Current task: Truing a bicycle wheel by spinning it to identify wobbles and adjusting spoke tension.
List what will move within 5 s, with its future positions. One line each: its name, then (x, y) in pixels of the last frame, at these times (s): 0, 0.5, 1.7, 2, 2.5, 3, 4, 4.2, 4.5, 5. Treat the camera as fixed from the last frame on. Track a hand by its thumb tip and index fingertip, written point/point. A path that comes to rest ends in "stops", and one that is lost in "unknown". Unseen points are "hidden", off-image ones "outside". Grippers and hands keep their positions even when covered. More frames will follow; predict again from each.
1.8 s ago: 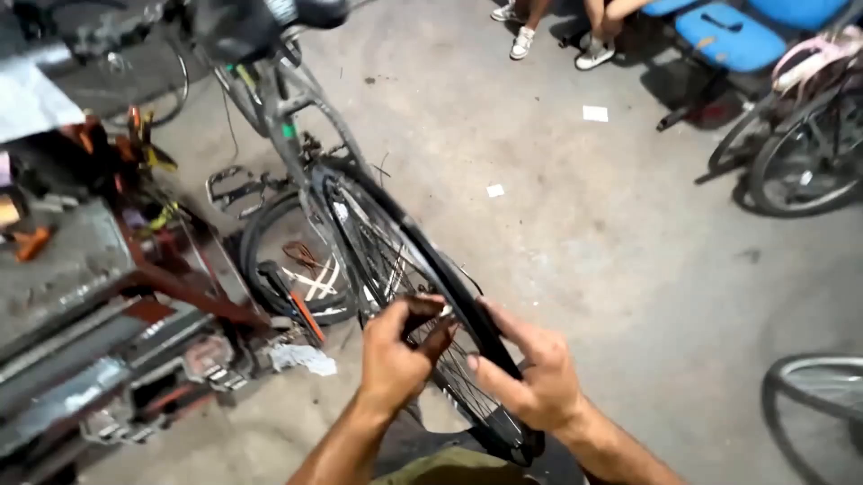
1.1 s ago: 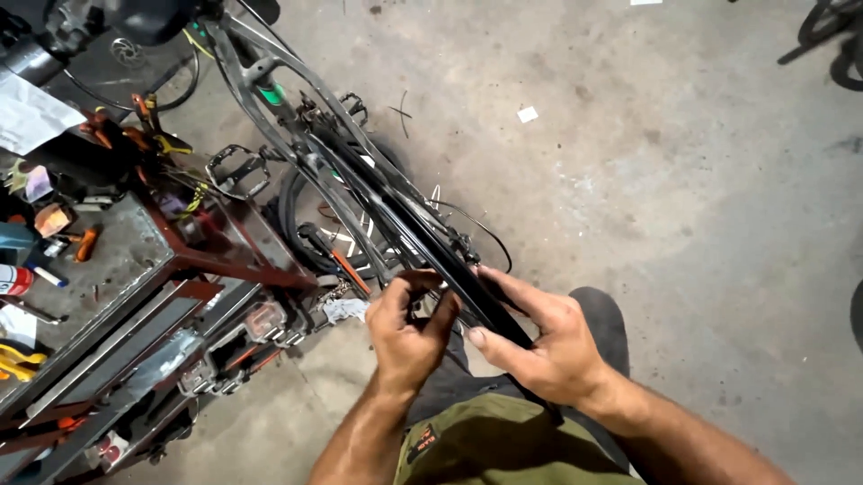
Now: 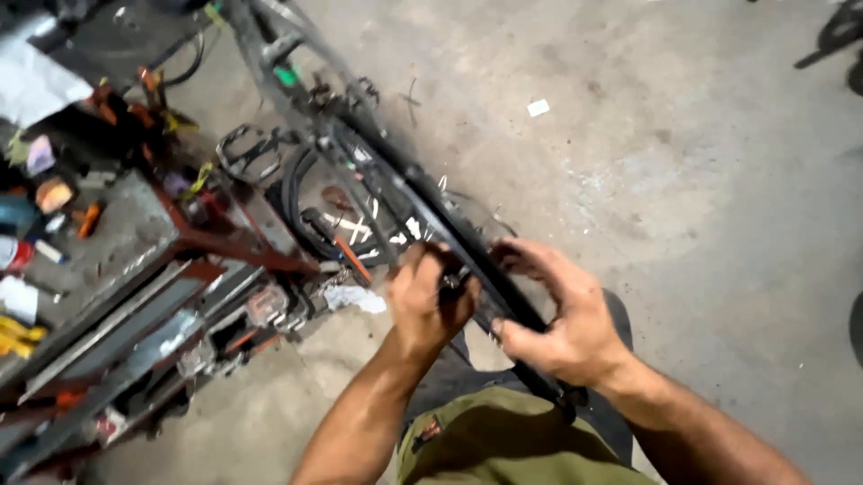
black bicycle wheel without tire: (442, 263) (453, 260) (426, 287) (422, 294) (428, 289) (435, 283) (440, 280) (438, 277) (431, 276) (418, 287)
small round metal spoke wrench: (454, 282) (477, 267) (428, 234) (439, 235) (452, 236) (463, 257) (459, 242) (449, 254) (443, 262) (432, 251)
left hand: (478, 275)/(455, 260) (483, 306)/(480, 264) (440, 251)/(431, 214) (457, 260)/(441, 209) (476, 246)/(449, 223) (463, 264)/(463, 249) (476, 239)/(454, 235) (457, 268)/(455, 248) (441, 297)/(455, 254) (451, 269)/(438, 258)
right hand: (479, 328)/(491, 238) (520, 317)/(511, 235) (503, 355)/(485, 290) (478, 316)/(491, 221) (480, 297)/(484, 234) (501, 316)/(492, 237) (496, 304)/(499, 213) (498, 304)/(495, 230) (494, 321)/(484, 228) (501, 364)/(476, 276)

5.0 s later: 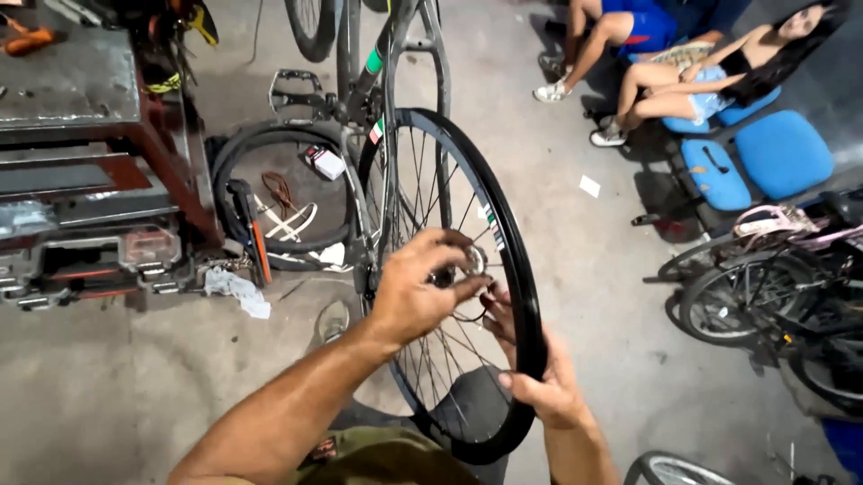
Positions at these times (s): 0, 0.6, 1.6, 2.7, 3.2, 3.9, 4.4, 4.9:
black bicycle wheel without tire: (450, 284) (454, 290) (457, 296) (463, 306) (471, 283) (483, 291) (461, 286) (452, 284)
small round metal spoke wrench: (473, 261) (487, 253) (493, 293) (490, 281) (503, 303) (501, 313) (477, 268) (488, 261)
left hand: (485, 283)/(472, 270) (499, 277)/(494, 235) (495, 299)/(483, 293) (501, 294)/(497, 262) (516, 317)/(510, 298) (506, 336)/(506, 319) (485, 284)/(475, 261) (489, 278)/(495, 261)
right hand: (501, 377)/(507, 296) (519, 363)/(516, 291) (503, 344)/(540, 283) (500, 335)/(514, 268) (495, 357)/(519, 301) (492, 369)/(512, 290) (484, 308)/(483, 258) (490, 319)/(498, 268)

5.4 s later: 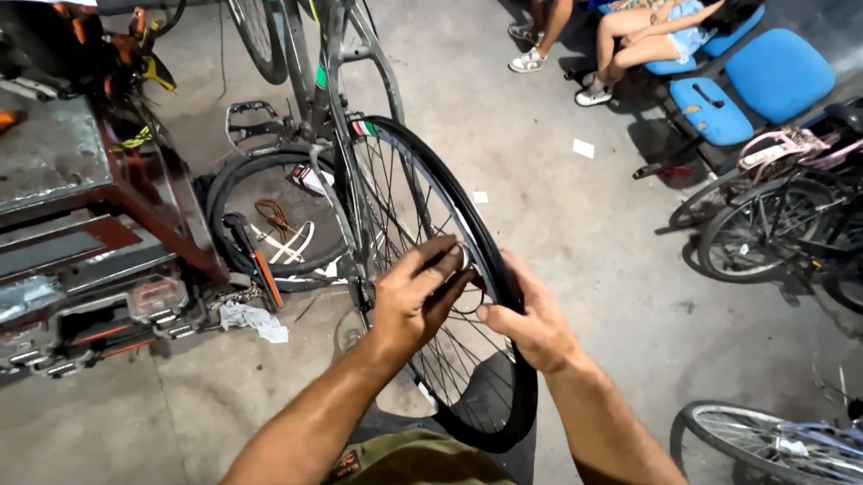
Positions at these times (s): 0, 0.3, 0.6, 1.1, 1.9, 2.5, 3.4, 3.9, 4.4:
black bicycle wheel without tire: (438, 283) (439, 281) (428, 281) (425, 285) (426, 289) (459, 283) (423, 290) (426, 296) (436, 306)
small round metal spoke wrench: (461, 259) (458, 257) (457, 252) (464, 256) (461, 261) (463, 274) (442, 236) (450, 240) (456, 252)
left hand: (469, 275)/(465, 251) (468, 267)/(462, 255) (469, 273)/(461, 256) (477, 272)/(459, 258) (481, 278)/(461, 248) (472, 298)/(464, 280) (461, 253)/(444, 222) (471, 266)/(453, 226) (471, 265)/(455, 252)
right hand: (462, 310)/(462, 251) (452, 303)/(453, 249) (465, 309)/(466, 258) (477, 308)/(487, 249) (472, 334)/(478, 237) (504, 344)/(495, 247) (489, 372)/(476, 290) (503, 359)/(477, 296) (473, 292)/(481, 233)

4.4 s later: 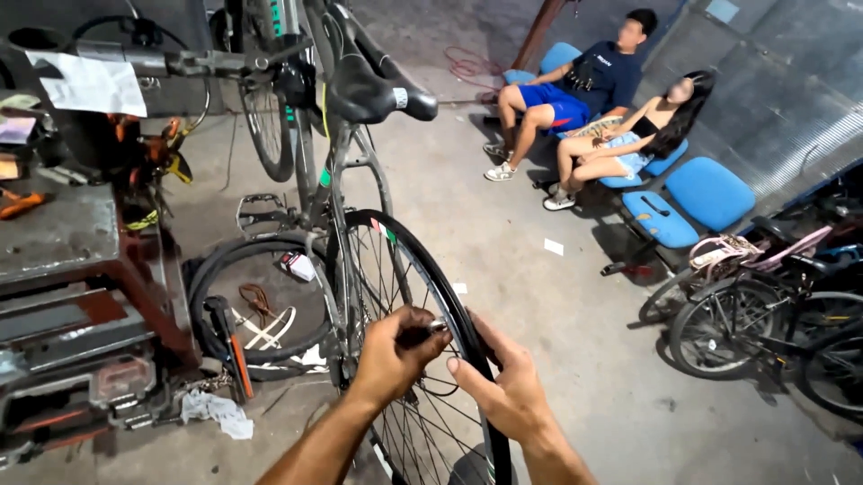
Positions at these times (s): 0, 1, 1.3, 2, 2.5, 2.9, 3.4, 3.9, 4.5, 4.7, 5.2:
small round metal spoke wrench: (437, 326) (442, 333) (440, 343) (435, 359) (426, 311) (439, 330) (452, 352) (453, 357) (447, 366) (449, 361) (451, 369)
left hand: (449, 337)/(436, 327) (458, 345)/(439, 320) (453, 339)/(433, 344) (452, 373)/(436, 359) (440, 329)/(429, 301) (440, 351)/(443, 318) (458, 354)/(458, 349) (462, 381)/(463, 354) (457, 365)/(454, 356) (448, 382)/(452, 357) (462, 389)/(449, 378)
right hand: (451, 360)/(458, 308) (460, 391)/(445, 322) (463, 389)/(468, 325) (462, 409)/(449, 339) (464, 437)/(451, 370) (473, 383)/(484, 327) (466, 387)/(476, 351) (465, 402)/(472, 333) (472, 408)/(470, 346) (464, 411)/(482, 338) (456, 421)/(464, 348)

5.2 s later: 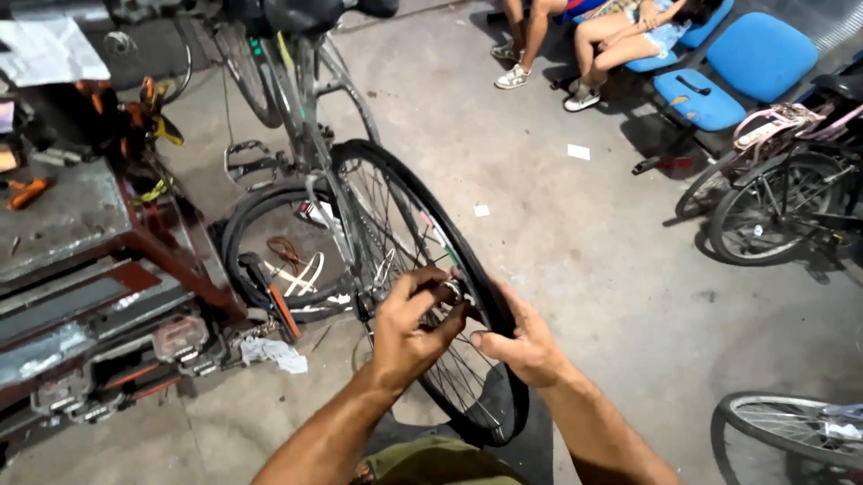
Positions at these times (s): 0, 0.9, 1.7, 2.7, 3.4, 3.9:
small round metal spoke wrench: (452, 290) (426, 246) (438, 256) (447, 268) (449, 275) (450, 278)
left hand: (465, 307)/(451, 299) (436, 263)/(430, 237) (466, 272)/(441, 256) (453, 284)/(447, 263) (461, 294)/(451, 276) (463, 302)/(453, 278)
right hand: (459, 338)/(460, 267) (477, 360)/(460, 295) (447, 309)/(463, 247) (463, 320)/(459, 256) (456, 324)/(461, 258) (449, 333)/(450, 248)

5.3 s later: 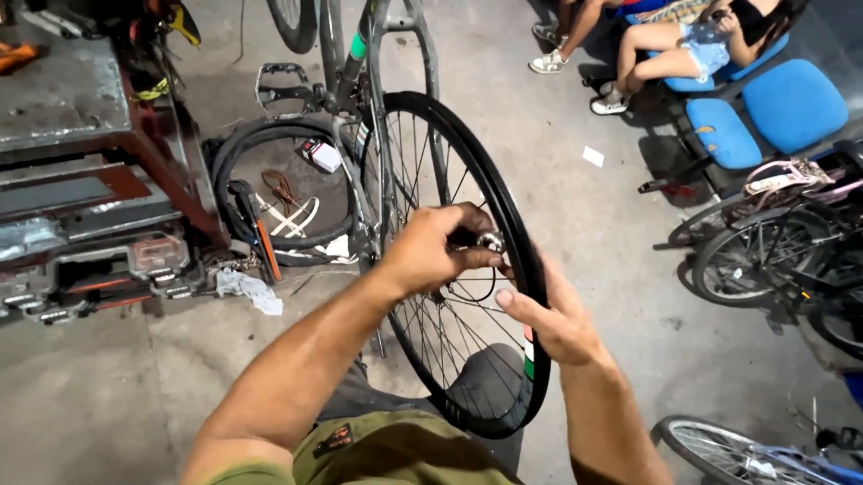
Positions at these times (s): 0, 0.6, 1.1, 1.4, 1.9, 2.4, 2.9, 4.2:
black bicycle wheel without tire: (454, 265) (457, 275) (472, 281) (474, 283) (470, 289) (483, 289) (469, 285) (458, 292)
small round metal spoke wrench: (489, 242) (488, 255) (490, 259) (495, 263) (482, 271) (499, 278) (497, 277) (487, 247)
left hand: (496, 269)/(489, 238) (498, 263)/(485, 248) (494, 273)/(483, 257) (506, 286)/(496, 253) (493, 272)/(486, 264) (500, 317)/(505, 281) (513, 294)/(502, 284) (495, 269)/(493, 227)
right hand: (495, 293)/(500, 232) (503, 300)/(519, 244) (512, 322)/(514, 240) (514, 337)/(515, 251) (513, 325)/(528, 262) (513, 339)/(524, 264) (498, 336)/(511, 254) (518, 362)/(506, 292)

